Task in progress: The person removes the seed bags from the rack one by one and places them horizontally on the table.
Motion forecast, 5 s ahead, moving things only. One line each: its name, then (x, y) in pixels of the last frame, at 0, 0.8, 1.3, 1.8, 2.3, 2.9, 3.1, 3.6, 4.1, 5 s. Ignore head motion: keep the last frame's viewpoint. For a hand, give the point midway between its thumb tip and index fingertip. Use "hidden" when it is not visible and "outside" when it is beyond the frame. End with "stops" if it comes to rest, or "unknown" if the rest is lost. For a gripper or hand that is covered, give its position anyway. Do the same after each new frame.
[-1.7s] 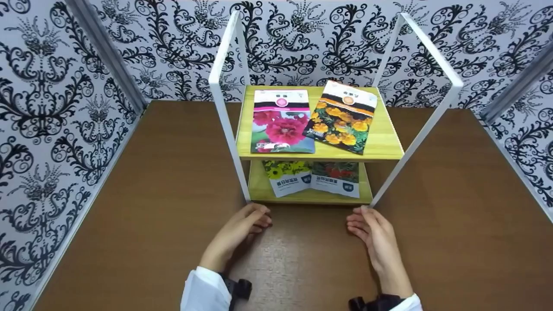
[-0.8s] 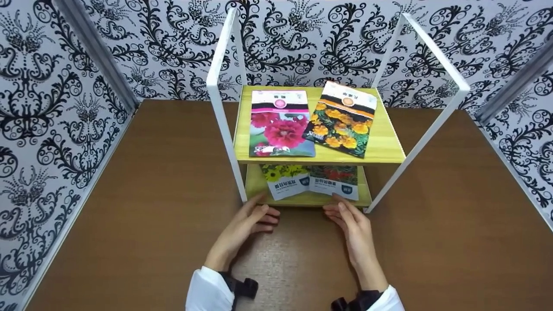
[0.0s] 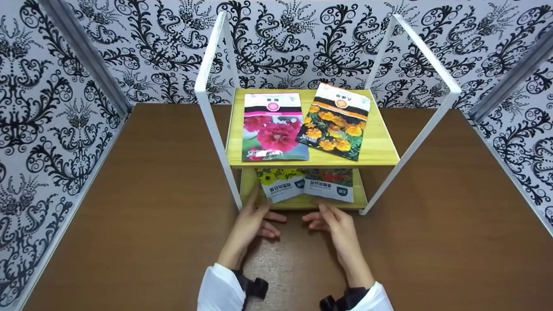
yellow sunflower seed bag: (279, 176) (279, 177) (278, 178) (277, 191) (277, 203) (278, 210) (279, 212) (281, 215) (282, 224) (277, 245)
left hand: (265, 192) (270, 199) (275, 207) (266, 225) (272, 241) (266, 246) (264, 242) (260, 218) (259, 222) (253, 233)
right hand: (319, 207) (305, 206) (304, 203) (310, 198) (306, 201) (302, 204) (303, 205) (306, 210) (308, 215) (305, 227)

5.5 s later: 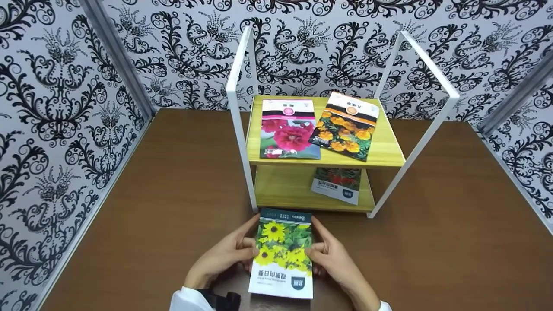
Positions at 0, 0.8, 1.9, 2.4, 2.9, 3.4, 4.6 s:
yellow sunflower seed bag: (283, 251) (277, 257) (261, 253) (258, 250) (251, 251) (243, 250) (228, 248)
left hand: (261, 236) (253, 238) (239, 233) (237, 230) (233, 229) (226, 227) (210, 229)
right hand: (309, 235) (304, 240) (290, 239) (287, 237) (278, 238) (272, 238) (256, 239)

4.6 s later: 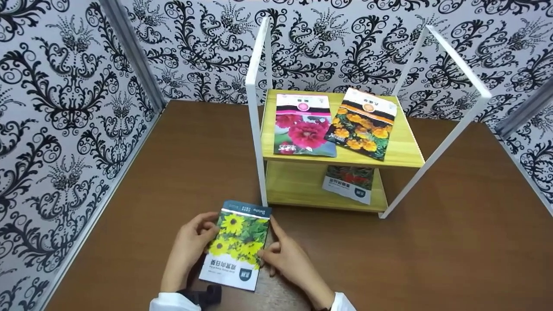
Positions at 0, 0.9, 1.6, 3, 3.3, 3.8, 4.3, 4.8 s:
left hand: (220, 223) (218, 224) (212, 213) (279, 229) (313, 220) (320, 199) stops
right hand: (265, 236) (264, 233) (277, 224) (353, 211) (361, 206) (367, 199) (375, 199) (373, 199)

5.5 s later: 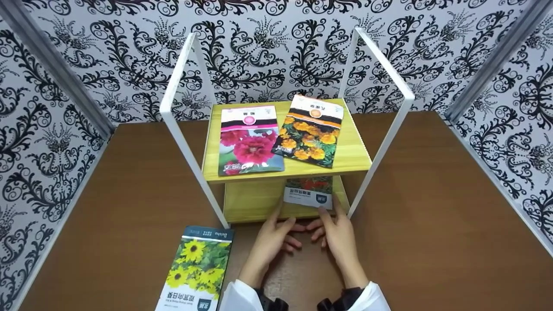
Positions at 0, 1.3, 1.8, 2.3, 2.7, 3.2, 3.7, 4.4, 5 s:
red flower seed bag: (308, 184) (303, 192) (299, 197) (293, 204) (292, 211) (289, 220) (287, 229) (281, 242) (279, 248)
left hand: (289, 210) (277, 216) (275, 215) (273, 218) (272, 224) (268, 230) (265, 237) (261, 237) (259, 241)
right hand: (330, 202) (326, 209) (324, 215) (321, 219) (319, 220) (315, 227) (313, 229) (306, 238) (305, 238)

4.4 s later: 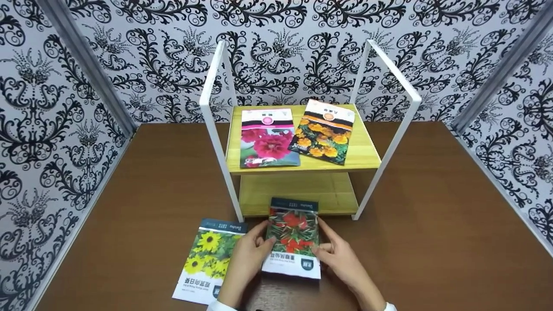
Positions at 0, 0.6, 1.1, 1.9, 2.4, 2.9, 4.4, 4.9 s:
red flower seed bag: (292, 236) (291, 241) (288, 246) (281, 254) (279, 256) (278, 256) (274, 260) (274, 260)
left hand: (273, 231) (271, 234) (271, 232) (265, 230) (263, 233) (262, 234) (259, 235) (256, 235)
right hand: (316, 234) (315, 233) (313, 237) (307, 244) (303, 245) (303, 245) (297, 250) (294, 251)

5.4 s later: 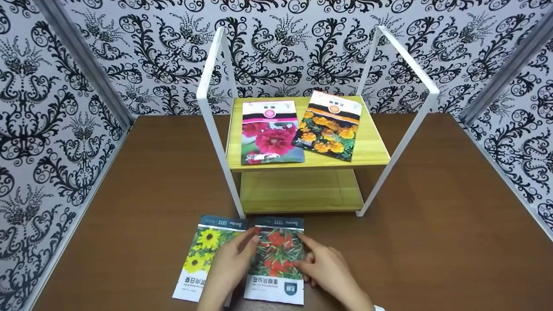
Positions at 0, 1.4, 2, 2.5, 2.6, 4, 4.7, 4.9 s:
orange marigold seed bag: (328, 125) (328, 125) (328, 125) (328, 125) (328, 125) (331, 126) (334, 132) (334, 135)
left hand: (260, 233) (267, 205) (328, 169) (329, 161) (324, 159) (324, 168) (320, 165) (317, 161)
right hand: (296, 250) (325, 212) (381, 158) (368, 154) (365, 154) (359, 150) (365, 156) (367, 160)

